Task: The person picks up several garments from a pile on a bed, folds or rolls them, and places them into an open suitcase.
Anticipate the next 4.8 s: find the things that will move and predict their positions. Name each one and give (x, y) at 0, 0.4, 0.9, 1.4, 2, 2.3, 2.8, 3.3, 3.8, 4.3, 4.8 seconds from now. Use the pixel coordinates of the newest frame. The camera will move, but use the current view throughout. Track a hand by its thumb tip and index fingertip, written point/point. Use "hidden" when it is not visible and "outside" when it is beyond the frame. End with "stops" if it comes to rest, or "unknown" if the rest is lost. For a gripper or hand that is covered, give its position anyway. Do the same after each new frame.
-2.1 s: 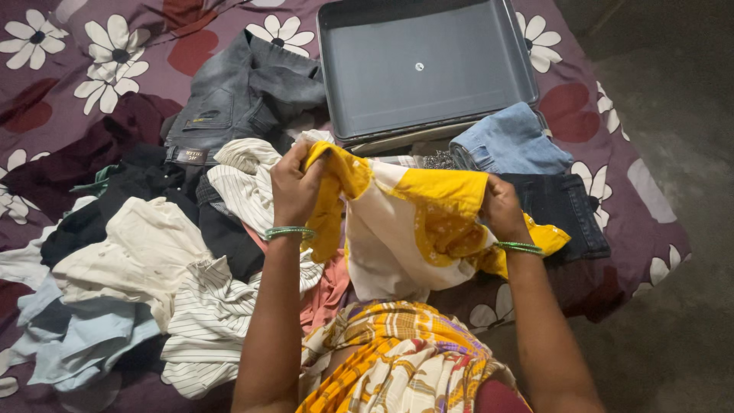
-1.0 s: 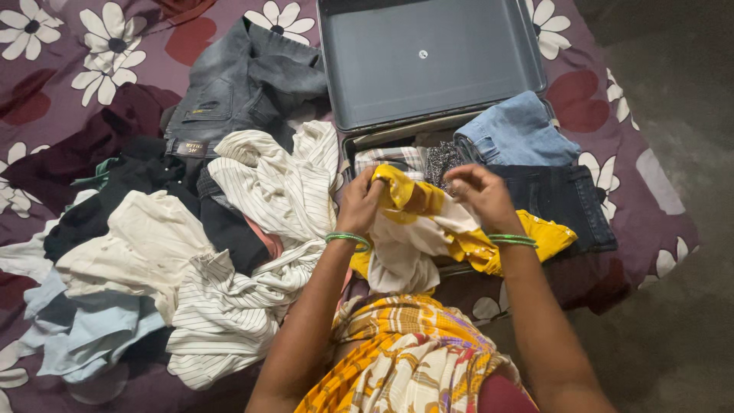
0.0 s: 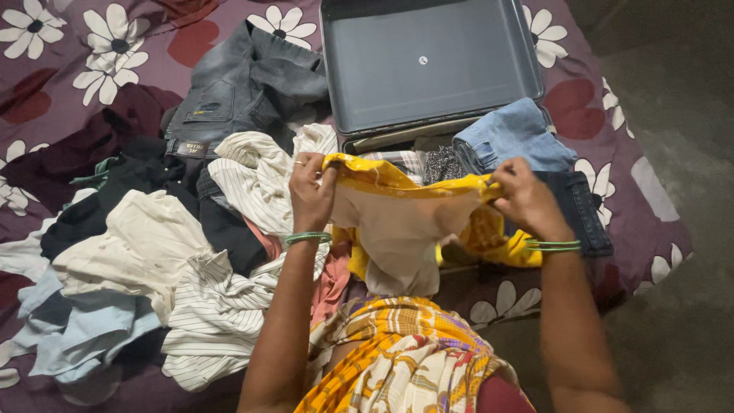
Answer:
yellow and white top: (407, 218) (411, 215) (418, 229) (394, 214) (412, 200) (417, 200) (412, 235) (458, 209) (447, 203) (431, 230) (495, 138)
left hand: (332, 167)/(330, 160) (353, 155)/(350, 140) (427, 186)/(424, 169) (386, 152)/(387, 153) (345, 147)/(334, 135) (347, 146)/(347, 143) (432, 182)/(429, 168) (377, 212)/(373, 161) (376, 158)/(373, 138) (434, 180)/(423, 143) (371, 175)/(365, 159)
right hand: (497, 202)/(494, 181) (520, 179)/(501, 135) (465, 188)/(468, 154) (436, 223)/(435, 212) (593, 130)/(589, 127) (590, 125)/(591, 124) (429, 207)/(432, 179) (569, 138)/(587, 126) (539, 149)/(550, 133) (443, 185)/(443, 180) (574, 78)/(579, 66)

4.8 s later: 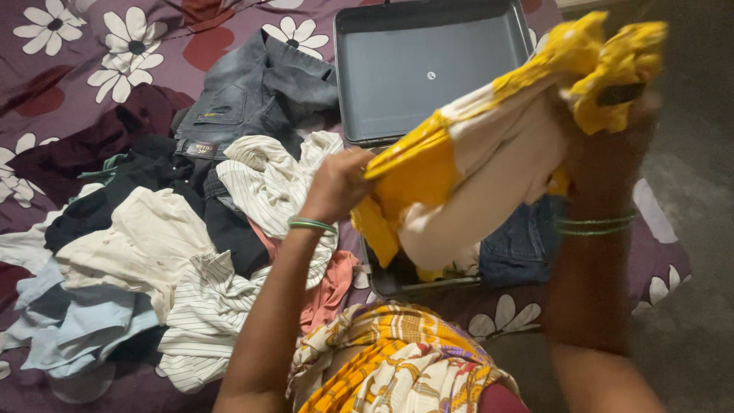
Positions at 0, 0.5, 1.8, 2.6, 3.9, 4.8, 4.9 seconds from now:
yellow and white top: (499, 149) (511, 126) (531, 138) (552, 162) (436, 199) (458, 191) (450, 190)
left hand: (377, 180)/(372, 165) (337, 137)/(328, 127) (322, 162)/(323, 142) (392, 199)/(390, 178) (437, 221)/(441, 194) (446, 227)/(449, 199) (419, 208)/(422, 178)
right hand: (576, 96)/(580, 86) (627, 69)/(641, 52) (647, 87)/(667, 67) (648, 101)/(677, 80) (457, 183)/(452, 154) (422, 215)/(446, 169) (429, 211)/(454, 166)

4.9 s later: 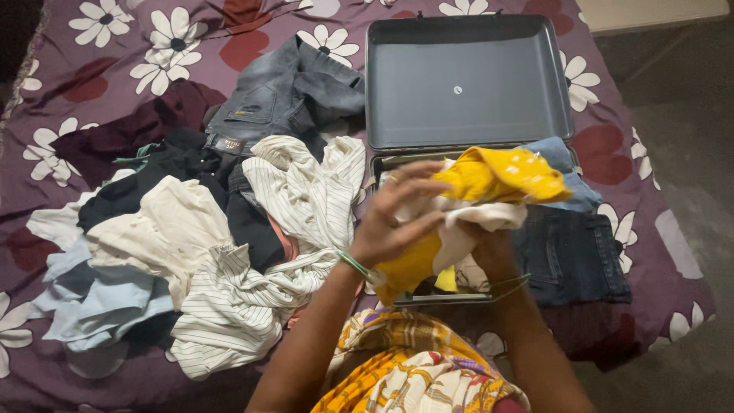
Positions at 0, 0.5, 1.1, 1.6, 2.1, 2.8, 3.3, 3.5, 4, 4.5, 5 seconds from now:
yellow and white top: (470, 204) (488, 204) (472, 192) (419, 212) (396, 235) (334, 237) (292, 223) (273, 220) (239, 195) (203, 150) (175, 125)
left hand: (439, 220)/(444, 191) (412, 234)/(428, 230) (389, 225)/(414, 210) (353, 230)/(359, 204) (364, 242)/(354, 209) (302, 239)/(290, 217) (257, 227)/(247, 209) (241, 223)/(231, 205) (210, 202)/(200, 188) (177, 161)/(158, 145) (137, 125)/(123, 118)
right hand: (448, 224)/(475, 182) (482, 216)/(502, 177) (479, 222)/(487, 192) (475, 224)/(476, 201) (428, 242)/(420, 228) (361, 239)/(353, 229) (319, 227)/(319, 214) (298, 231)/(297, 217) (262, 201)/(264, 193) (230, 154)/(233, 139) (206, 100)/(207, 83)

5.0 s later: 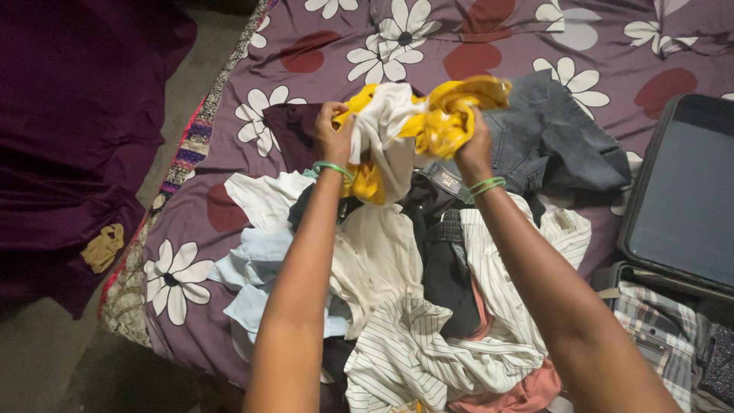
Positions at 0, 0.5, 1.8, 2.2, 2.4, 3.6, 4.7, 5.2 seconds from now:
yellow and white top: (396, 135) (384, 148) (395, 161) (399, 163) (404, 168) (396, 98) (425, 114) (405, 165)
left hand: (353, 118)/(345, 107) (302, 62)/(301, 52) (394, 202)/(398, 190) (399, 187)/(403, 180) (393, 161)/(395, 142) (269, 85)/(249, 58) (340, 65)/(343, 65) (367, 198)/(370, 189)
right hand: (446, 123)/(455, 102) (455, 99)/(453, 90) (430, 186)/(421, 169) (436, 211)/(427, 195) (429, 201)/(426, 192) (544, 63)/(534, 72) (533, 66)/(524, 66) (473, 189)/(470, 187)

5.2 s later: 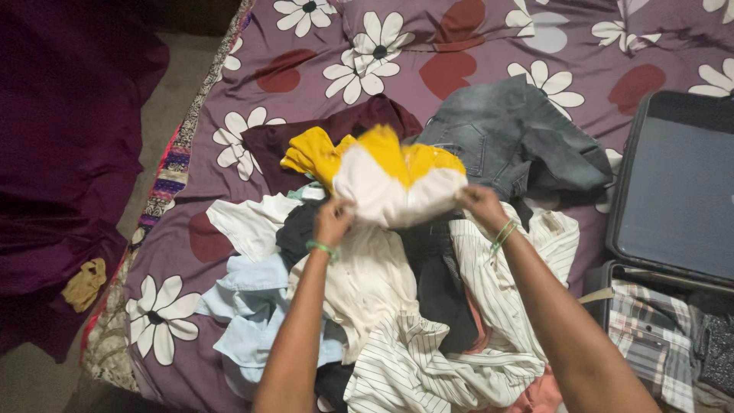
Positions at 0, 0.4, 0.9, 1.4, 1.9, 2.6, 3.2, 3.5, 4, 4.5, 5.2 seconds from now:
yellow and white top: (384, 178) (390, 194) (387, 194) (377, 182) stops
left hand: (349, 213)/(352, 204) (379, 244)/(378, 223) (385, 268)/(381, 242) (425, 284)/(425, 249) (451, 312)/(456, 275) (509, 379)/(518, 342) outside/(578, 381) (587, 412)/(608, 381) (615, 408)/(635, 381) (600, 403)/(618, 371) (596, 405)/(610, 370)
right hand: (455, 195)/(452, 193) (444, 231)/(435, 218) (444, 263)/(431, 240) (442, 278)/(431, 247) (459, 302)/(464, 275) (522, 378)/(527, 345) outside/(594, 389) outside/(624, 390) outside/(650, 385) (654, 364)/(654, 341) (671, 353)/(664, 349)

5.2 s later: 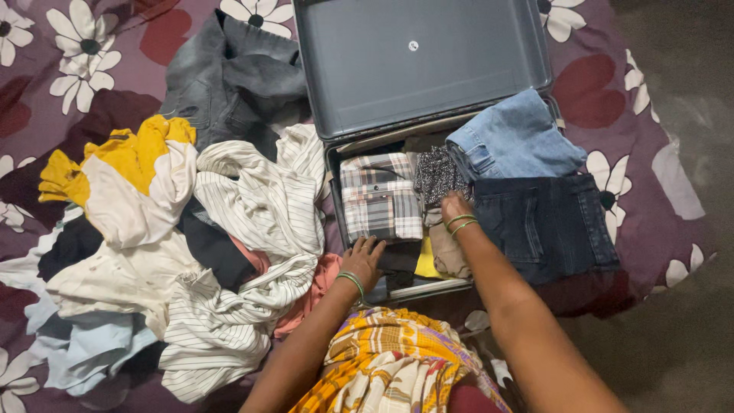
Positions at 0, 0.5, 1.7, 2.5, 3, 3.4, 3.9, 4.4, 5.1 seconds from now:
black and white speckled garment: (439, 174) (440, 172) (355, 249) (377, 214) (385, 229) (383, 243) (367, 237) (361, 238) (377, 246)
left hand: (382, 275)/(382, 242) (374, 279)/(375, 245) (347, 238)/(353, 229) (288, 218)/(285, 206) (332, 235)/(330, 226) (350, 233)/(341, 219) (393, 267)/(383, 237) (405, 270)/(386, 227) (333, 220)/(333, 219)
right hand: (444, 200)/(444, 199) (448, 192)/(446, 189) (397, 248)/(397, 242) (516, 201)/(521, 195) (493, 242)/(498, 237) (440, 261)/(443, 255) (383, 304)/(379, 297) (372, 326)/(368, 316) (402, 292)/(401, 272)

